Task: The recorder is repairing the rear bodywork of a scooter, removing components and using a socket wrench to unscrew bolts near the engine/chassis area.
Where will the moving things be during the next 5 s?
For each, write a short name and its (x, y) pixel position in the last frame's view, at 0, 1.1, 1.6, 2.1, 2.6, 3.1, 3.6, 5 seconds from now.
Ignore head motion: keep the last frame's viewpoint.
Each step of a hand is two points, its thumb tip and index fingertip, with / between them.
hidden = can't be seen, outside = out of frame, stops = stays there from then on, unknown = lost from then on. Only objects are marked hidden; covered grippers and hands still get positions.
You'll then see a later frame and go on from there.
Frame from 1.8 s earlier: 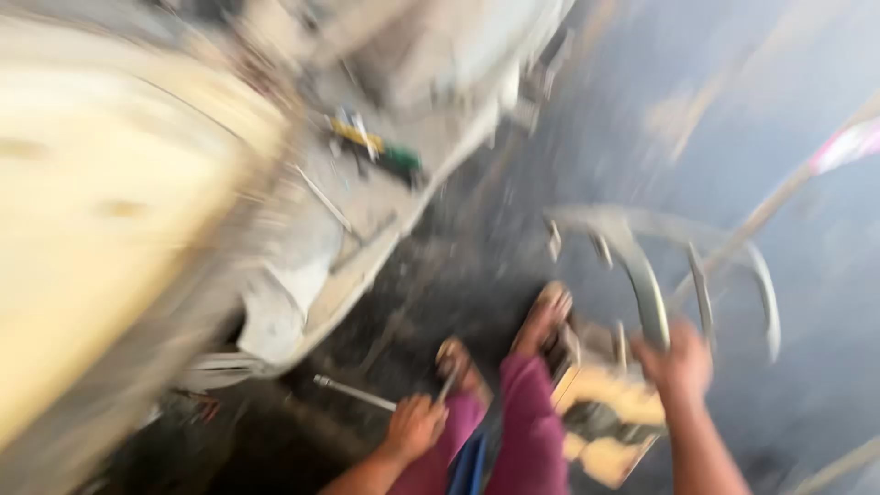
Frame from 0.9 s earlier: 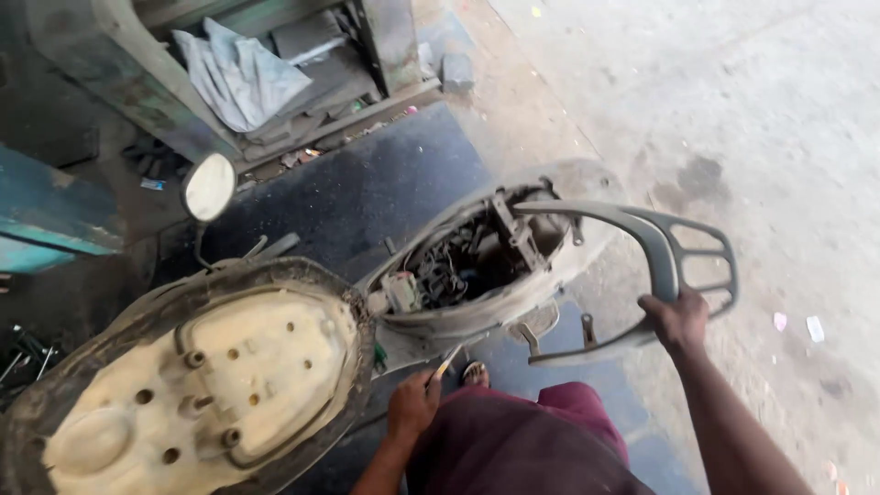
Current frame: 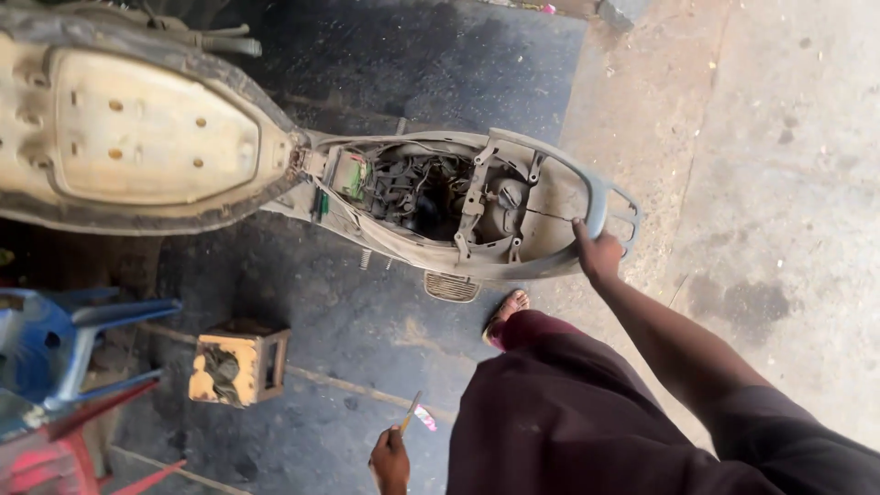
grey metal grab rail with luggage rack: (597, 210) (582, 234) (585, 229) (589, 224) (580, 223) (578, 228) (583, 226) (584, 222)
T-handle socket wrench: (408, 415) (542, 302) (571, 301) (608, 300) hidden hidden hidden hidden
left hand: (391, 424)/(392, 425) (532, 294)/(525, 292) (529, 274)/(535, 272) (526, 264)/(544, 267) (518, 263)/(543, 277) stops
right hand: (578, 223)/(585, 239) (584, 152)/(583, 159) (556, 152)/(560, 159) (553, 152)/(570, 165) (556, 125)/(567, 139) (503, 129)/(501, 137) (475, 160)/(470, 161) (476, 169)/(481, 160)

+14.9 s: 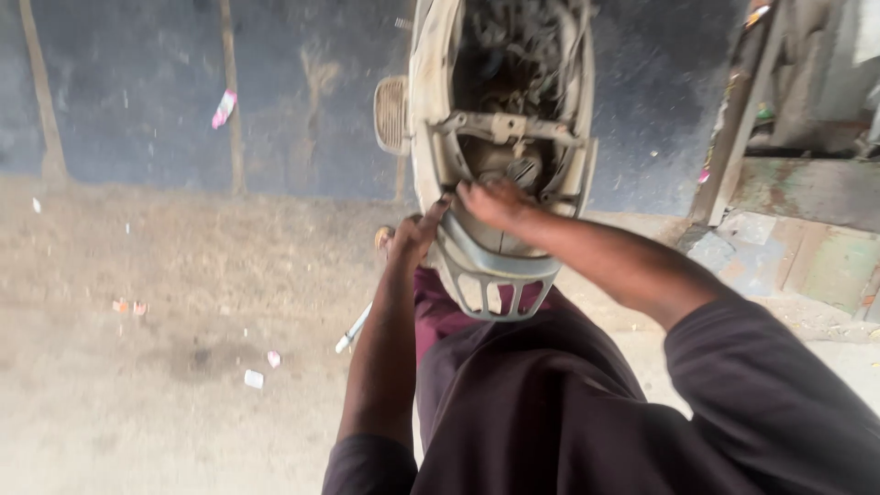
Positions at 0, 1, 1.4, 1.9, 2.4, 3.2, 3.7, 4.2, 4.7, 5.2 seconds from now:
T-handle socket wrench: (356, 326) (348, 304) (350, 301) (350, 294) (346, 297) (350, 296) (348, 301) stops
small metal bolt: hidden (503, 195) (476, 188) (478, 189) (480, 191) hidden hidden hidden hidden hidden
right hand: (473, 198)/(466, 187) (499, 201)/(500, 188) (481, 192)/(479, 182) (482, 196)/(477, 186) (487, 192)/(486, 182) (476, 201)/(468, 185) (476, 205)/(464, 186) (466, 204)/(458, 186) (552, 133)/(568, 114) (553, 137)/(558, 110)

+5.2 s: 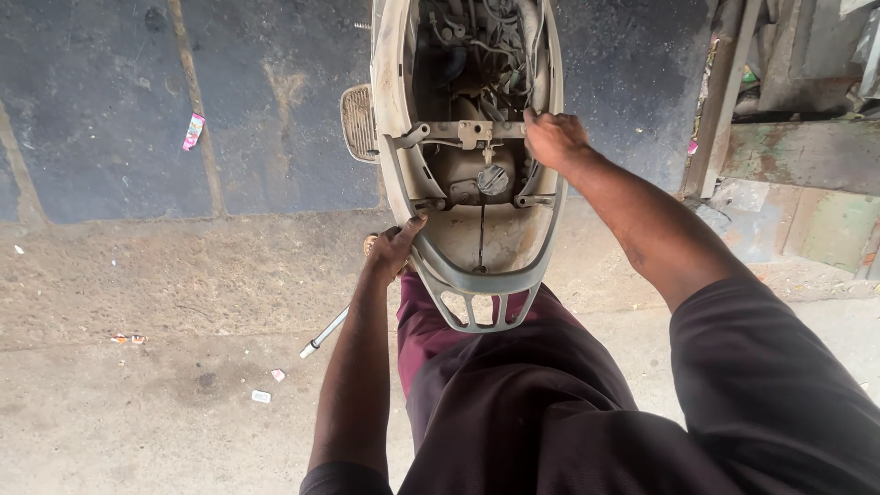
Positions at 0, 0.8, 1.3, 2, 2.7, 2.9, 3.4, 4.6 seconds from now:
T-handle socket wrench: (329, 330) (328, 323) (330, 323) (331, 319) (332, 313) stops
right hand: (529, 136)/(532, 107) (540, 130)/(535, 122) (530, 129)/(539, 110) (532, 127)/(542, 116) (535, 131)/(537, 122) (536, 131)/(537, 121) (532, 128)/(540, 120) (526, 133)/(544, 123)

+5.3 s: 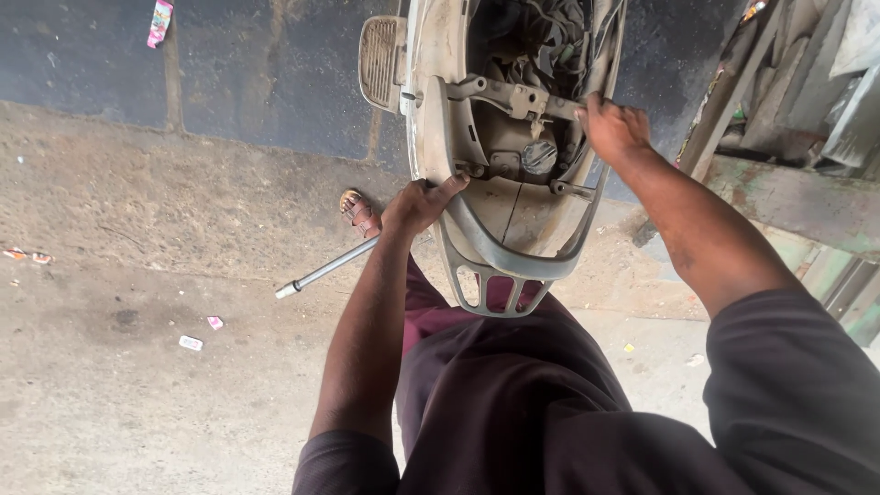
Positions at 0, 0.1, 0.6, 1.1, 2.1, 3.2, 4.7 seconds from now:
right hand: (580, 112)/(594, 105) (578, 108)/(591, 106) (580, 110)/(589, 107) (493, 182)/(479, 164) (629, 190)/(619, 177) (571, 193)/(569, 183) (554, 198)/(564, 178)

